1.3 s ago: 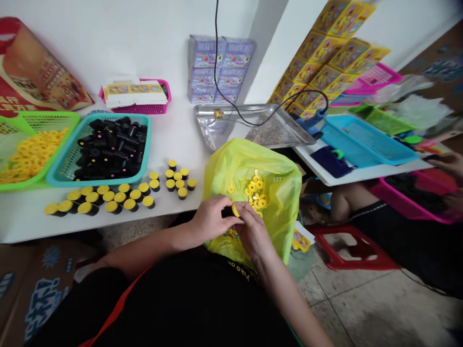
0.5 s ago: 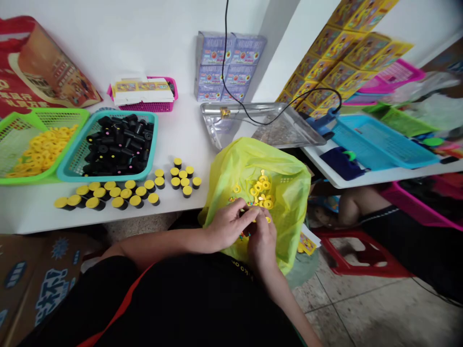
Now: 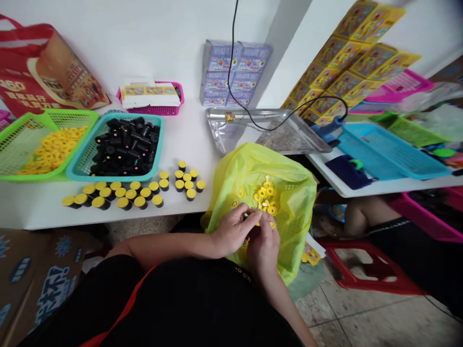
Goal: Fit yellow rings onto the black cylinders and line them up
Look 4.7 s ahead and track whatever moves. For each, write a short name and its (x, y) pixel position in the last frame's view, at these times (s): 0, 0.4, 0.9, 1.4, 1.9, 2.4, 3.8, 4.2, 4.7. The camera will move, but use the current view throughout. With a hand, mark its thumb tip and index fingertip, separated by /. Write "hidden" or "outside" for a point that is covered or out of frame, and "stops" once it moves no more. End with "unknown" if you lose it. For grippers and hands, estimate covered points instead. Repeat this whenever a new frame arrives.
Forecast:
black cylinder with yellow ring: (253, 219) (252, 215) (253, 218) (252, 223) (253, 220) (259, 219) (255, 226) (247, 222) (244, 222)
left hand: (261, 213)/(254, 222) (265, 217)/(260, 219) (264, 229)/(260, 215) (260, 215)/(256, 222) (258, 211)/(253, 220) (258, 214)/(250, 221) (238, 219)/(228, 206) (198, 188)/(175, 170) (197, 182)/(177, 168)
right hand: (262, 214)/(250, 217) (261, 212)/(251, 213) (262, 213)/(250, 211) (260, 212)/(242, 218) (259, 209)/(243, 216) (253, 216)/(248, 213) (262, 223)/(249, 216) (255, 218)/(242, 215) (251, 217)/(240, 216)

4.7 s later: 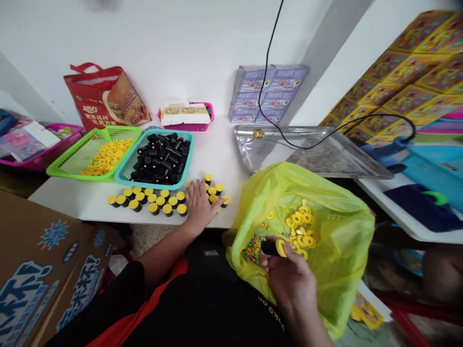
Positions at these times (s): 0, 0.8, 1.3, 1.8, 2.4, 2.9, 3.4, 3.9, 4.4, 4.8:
black cylinder with yellow ring: (274, 248) (272, 247) (273, 245) (275, 246) (273, 244) (259, 231) (195, 210) (193, 203) stops
bunch of yellow-topped black cylinders: (215, 192) (216, 193) (215, 194) (222, 187) (234, 171) (228, 172) stops
bunch of yellow-topped black cylinders: (171, 201) (171, 201) (171, 201) (171, 201) (171, 201) (171, 201) (171, 201) (179, 202) (191, 199) (189, 200)
left hand: (222, 197)/(204, 180) (222, 197)/(204, 181) (227, 211)/(206, 183) (233, 203)/(216, 175) (245, 185)/(232, 162) (209, 213)/(209, 204) (177, 220)/(166, 209) (191, 214)/(174, 198) (204, 211)/(188, 191) (158, 218)/(150, 212)
right hand: (284, 244)/(269, 240) (281, 242)/(268, 239) (281, 242)/(268, 239) (283, 242)/(269, 239) (282, 241)/(269, 239) (264, 230)/(261, 225) (194, 207)/(194, 206) (195, 201)/(194, 195) (213, 196)/(212, 193) (231, 219)/(230, 218)

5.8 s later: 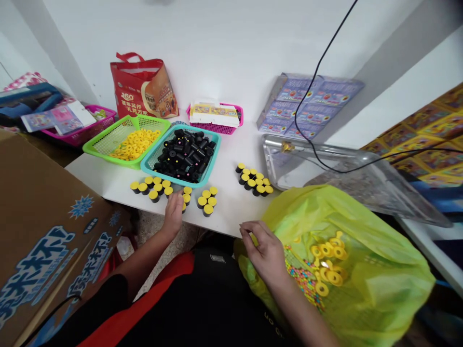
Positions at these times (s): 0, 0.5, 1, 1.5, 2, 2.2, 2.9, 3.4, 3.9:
black cylinder with yellow ring: (212, 202) (212, 202) (212, 202) (212, 202) (212, 202) (212, 202) (212, 202) (227, 199) (249, 192)
bunch of yellow-topped black cylinders: (207, 200) (206, 200) (202, 201) (202, 201) (202, 201) (202, 201) (202, 199) (216, 198) (237, 189)
left hand: (180, 195)/(185, 190) (189, 198)/(193, 193) (166, 197)/(162, 194) (175, 191)/(165, 187) (177, 192)/(166, 185) (177, 191)/(169, 189) (205, 216)/(189, 191) (224, 217)/(206, 190) (248, 209)/(228, 178)
right hand: (244, 230)/(240, 231) (243, 229)/(241, 230) (243, 229)/(241, 230) (242, 229)/(241, 231) (242, 228)/(240, 230) (242, 227)/(240, 230) (242, 227)/(239, 230) (248, 228)/(244, 230) (260, 246)/(256, 246)

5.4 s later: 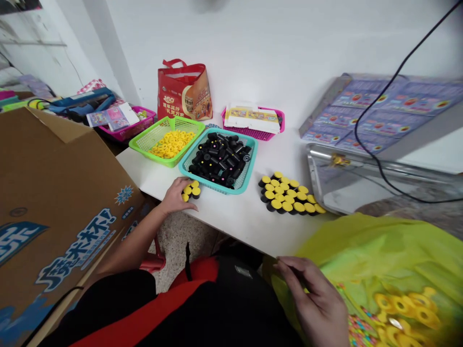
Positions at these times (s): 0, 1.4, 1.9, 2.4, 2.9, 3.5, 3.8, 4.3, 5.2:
bunch of yellow-topped black cylinders: (190, 191) (228, 203) (254, 202) stops
black cylinder: hidden hidden hidden hidden hidden (230, 150) (329, 273) (364, 326) (362, 325)
left hand: (198, 211)/(195, 183) (233, 214)/(224, 196) (255, 216)/(252, 196) (251, 224)/(246, 212) (228, 167)/(230, 166) (233, 164)/(235, 159) (354, 291)/(328, 267) (359, 309)/(333, 286) (356, 324)/(360, 309)
right hand: (282, 264)/(278, 265) (284, 263)/(279, 266) (348, 299)/(344, 301) (316, 321)/(311, 325) (280, 299)/(285, 298) (270, 279)/(276, 282) (331, 297)/(340, 277) (339, 314)/(351, 316) (350, 324)/(356, 319)

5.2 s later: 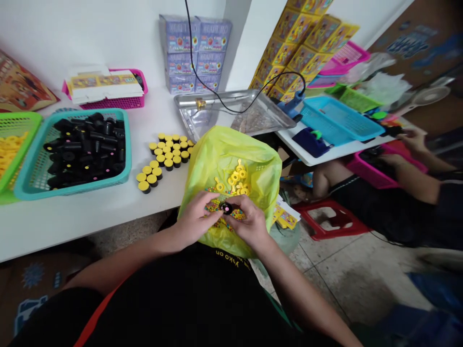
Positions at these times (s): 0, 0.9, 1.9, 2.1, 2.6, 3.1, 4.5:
black cylinder: (226, 208) (216, 206) (215, 210) (215, 211) (216, 211) (216, 212) (222, 207)
yellow ring: hidden hidden (224, 209) (224, 210) (224, 209) (225, 209) (227, 200)
left hand: (222, 212)/(222, 201) (228, 211)/(218, 207) (231, 218)/(217, 214) (229, 218)/(216, 215) (226, 218)/(217, 214) (225, 218)/(217, 214) (228, 202)/(219, 211)
right hand: (224, 212)/(226, 207) (219, 188)/(220, 185) (222, 201)/(226, 204) (221, 200)/(227, 206) (223, 201)/(227, 207) (224, 200)/(227, 207) (227, 196)/(224, 204)

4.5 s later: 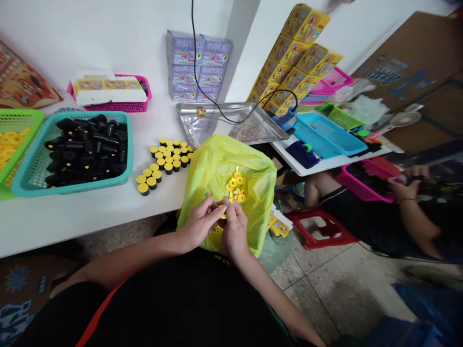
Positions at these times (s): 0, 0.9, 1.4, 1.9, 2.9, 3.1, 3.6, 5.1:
black cylinder: (221, 211) (219, 207) (215, 216) (211, 215) (179, 182) stops
yellow ring: (225, 204) (222, 204) (221, 212) (215, 211) (180, 179) stops
left hand: (227, 207)/(217, 215) (220, 196)/(212, 208) (221, 200)/(211, 213) (216, 199)/(206, 213) (182, 182)/(184, 177) (163, 169)/(165, 166) (125, 171)/(123, 168) (214, 217)/(221, 204)
right hand: (226, 201)/(222, 209) (217, 211)/(222, 198) (216, 216)/(217, 209) (214, 215)/(213, 209) (207, 209)/(210, 207) (207, 210)/(210, 208) (201, 211)/(203, 211) (217, 218)/(220, 211)

